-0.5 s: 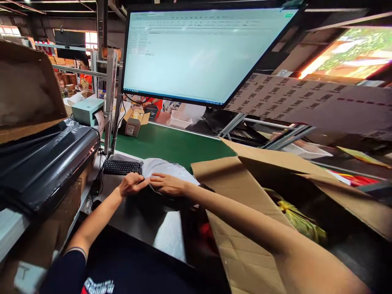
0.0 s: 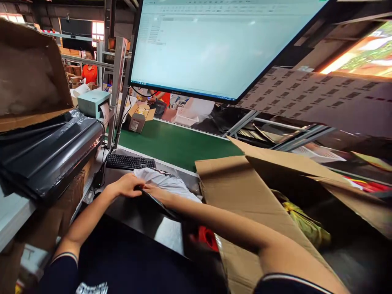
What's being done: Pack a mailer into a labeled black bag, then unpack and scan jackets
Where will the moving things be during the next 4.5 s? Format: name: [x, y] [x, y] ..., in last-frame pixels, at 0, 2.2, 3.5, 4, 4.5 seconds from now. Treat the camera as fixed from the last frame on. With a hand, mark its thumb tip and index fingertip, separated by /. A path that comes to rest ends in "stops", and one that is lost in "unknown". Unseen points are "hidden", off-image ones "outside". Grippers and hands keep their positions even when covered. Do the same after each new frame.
black plastic shipping bag: [163, 209] [154, 199] [158, 202] [157, 200] [156, 199]
white plastic mailer: [168, 185] [155, 235] [165, 236] [164, 235] [167, 236]
left hand: [140, 193]/[142, 192] [124, 201]/[127, 195] [138, 212]/[132, 209] [135, 207]/[128, 205] [136, 216]/[133, 214]

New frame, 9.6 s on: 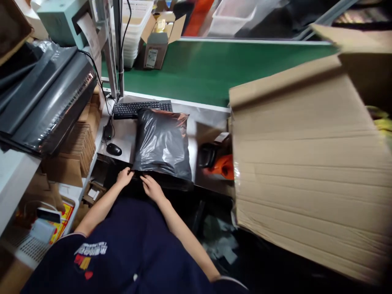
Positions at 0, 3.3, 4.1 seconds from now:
left hand: [132, 172]/[132, 173] [155, 174]/[164, 169] [158, 171]/[169, 158]
right hand: [145, 181]/[141, 177] [165, 186]/[160, 185] [164, 178]/[162, 176]

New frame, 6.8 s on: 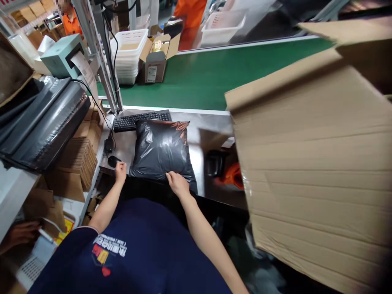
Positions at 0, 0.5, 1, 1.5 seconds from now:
left hand: [125, 164]/[125, 165] [140, 175]/[133, 162] [157, 172]/[160, 172] [192, 177]/[198, 168]
right hand: [166, 174]/[169, 179] [166, 173]/[168, 178] [185, 196]/[195, 181] [201, 196]/[192, 186]

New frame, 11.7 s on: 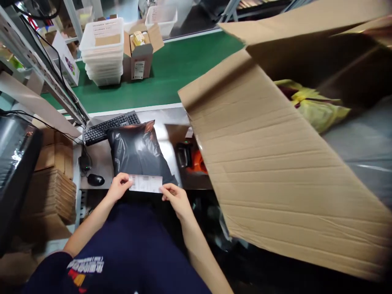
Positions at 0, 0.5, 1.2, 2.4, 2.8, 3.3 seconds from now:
white shipping label: [146, 184] [141, 151] [137, 150] [137, 153] stops
left hand: [132, 181]/[129, 183] [137, 138]/[137, 139] [153, 160]/[148, 143] [145, 192]/[145, 192] [145, 198]/[148, 195] [141, 196]/[147, 191]
right hand: [158, 187]/[161, 190] [139, 165]/[140, 163] [178, 197]/[175, 191] [156, 191]/[154, 191] [152, 192]/[151, 192] [153, 193]/[152, 193]

